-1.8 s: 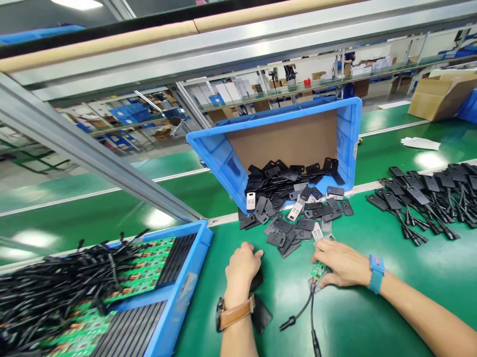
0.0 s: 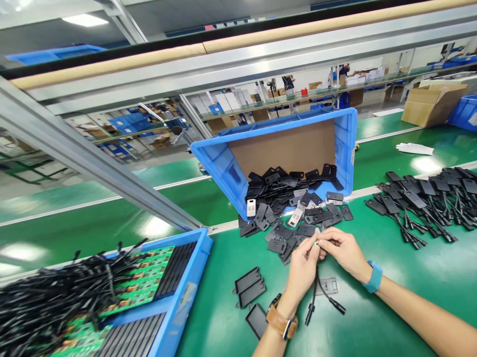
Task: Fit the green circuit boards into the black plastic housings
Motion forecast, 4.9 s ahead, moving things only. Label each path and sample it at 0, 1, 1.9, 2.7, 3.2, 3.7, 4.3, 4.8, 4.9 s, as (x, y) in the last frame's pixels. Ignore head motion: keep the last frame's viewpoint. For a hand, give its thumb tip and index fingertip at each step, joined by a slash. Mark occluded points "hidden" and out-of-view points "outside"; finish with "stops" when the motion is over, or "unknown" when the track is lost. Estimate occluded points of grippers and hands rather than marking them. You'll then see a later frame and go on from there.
green circuit board with two black cables: (317, 245) (316, 255) (319, 242) (316, 241) (316, 242) (313, 242) (308, 240) (317, 243) (316, 240)
left hand: (321, 245)/(323, 234) (317, 245)/(328, 241) (326, 249)/(321, 229) (321, 246)/(317, 230) (319, 245)/(318, 233) (314, 243)/(315, 232) (308, 240)/(308, 230) (273, 254)/(280, 245) (256, 265)/(263, 256)
right hand: (319, 242)/(316, 243) (320, 243)/(315, 244) (321, 241)/(319, 245) (325, 238)/(327, 245) (356, 204)/(355, 208) (349, 201)/(354, 199) (319, 255)/(315, 253) (323, 255)/(322, 256) (324, 253)/(322, 254)

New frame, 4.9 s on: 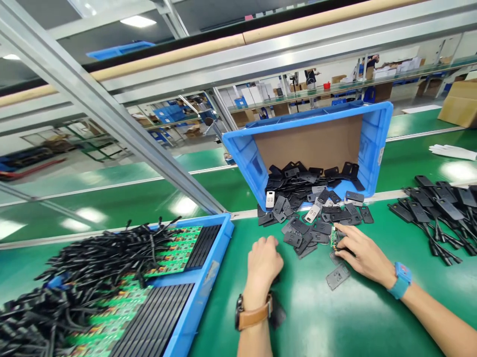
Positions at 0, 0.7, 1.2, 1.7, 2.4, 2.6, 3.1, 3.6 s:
green circuit board with two black cables: (333, 238) (331, 249) (335, 247) (334, 246) (337, 237) (331, 242) stops
black plastic housing tray: (270, 264) (319, 242) (324, 247) (324, 250) (321, 241) (329, 245) stops
left hand: (272, 253)/(279, 246) (310, 235)/(314, 238) (319, 236)/(321, 233) (324, 235)/(323, 235) (315, 230)/(321, 227) (326, 236)/(330, 230) (330, 239)/(334, 231) (334, 240)/(335, 231)
right hand: (340, 252)/(339, 253) (337, 270)/(341, 263) (345, 264)/(346, 257) (345, 258)/(344, 253) (340, 252)/(342, 250) (339, 256)/(334, 253) (337, 256)/(334, 256) (335, 259)/(332, 257)

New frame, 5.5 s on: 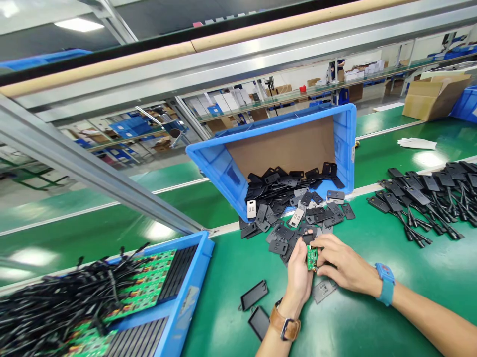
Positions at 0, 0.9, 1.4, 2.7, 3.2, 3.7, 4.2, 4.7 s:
green circuit board with two black cables: (312, 257) (313, 247) (313, 249) hidden (303, 242) (305, 247) stops

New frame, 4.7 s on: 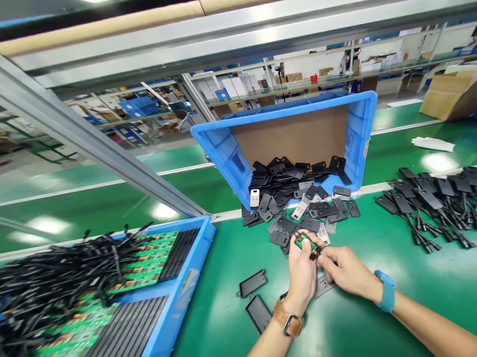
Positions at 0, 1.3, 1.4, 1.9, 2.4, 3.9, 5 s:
flat black plastic lid: hidden hidden hidden hidden hidden (335, 207) (320, 241)
left hand: (308, 238)/(308, 235) (304, 238)/(304, 236) (303, 239)/(304, 236) (305, 240)/(306, 237) (311, 237)/(309, 231) (306, 231)/(315, 229) (321, 238)/(319, 230)
right hand: (319, 257)/(326, 274) (317, 260)/(328, 273) (317, 259)/(329, 271) (316, 257)/(328, 272) (316, 256)/(322, 261) (342, 219)/(334, 216) (328, 248)/(320, 231)

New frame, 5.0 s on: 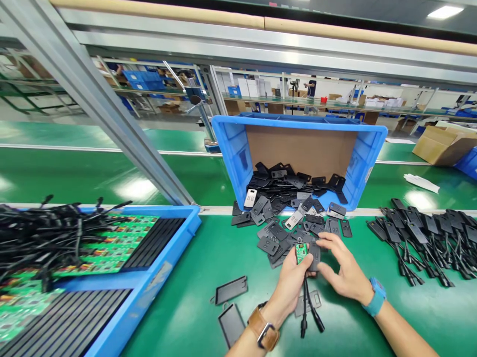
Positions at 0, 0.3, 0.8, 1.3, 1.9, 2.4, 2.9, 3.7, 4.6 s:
black plastic housing tray: (302, 254) (303, 255) (310, 265) (310, 262) (318, 267) (321, 268) (324, 267) (382, 224) (376, 232)
flat black plastic lid: (314, 256) (317, 260) (311, 263) (310, 260) (318, 266) (321, 267) (324, 265) (382, 223) (376, 231)
left hand: (316, 254)/(313, 245) (317, 255)/(313, 243) (317, 256)/(320, 250) (321, 259)/(320, 255) (331, 270)/(330, 267) (331, 277)/(329, 276) (331, 273)/(332, 272) (322, 258)/(325, 261) (320, 258)/(322, 259)
right hand: (321, 266)/(316, 245) (315, 274)/(313, 251) (313, 278)/(307, 250) (313, 278)/(305, 254) (318, 256)/(308, 258) (324, 251)/(314, 253) (325, 249)/(316, 249) (376, 223)/(382, 222) (331, 239)/(336, 233)

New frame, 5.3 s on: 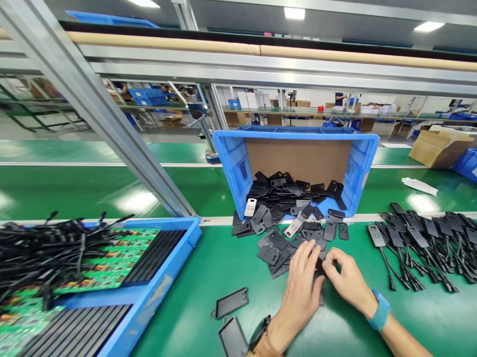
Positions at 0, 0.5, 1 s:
flat black plastic lid: (319, 265) (274, 250) hidden
flat black plastic lid: (325, 266) (304, 278) (316, 277)
left hand: (314, 277)/(320, 251) (287, 244)/(286, 253) unknown
right hand: (325, 259)/(330, 270) (308, 293)/(314, 288) (314, 280)/(315, 282)

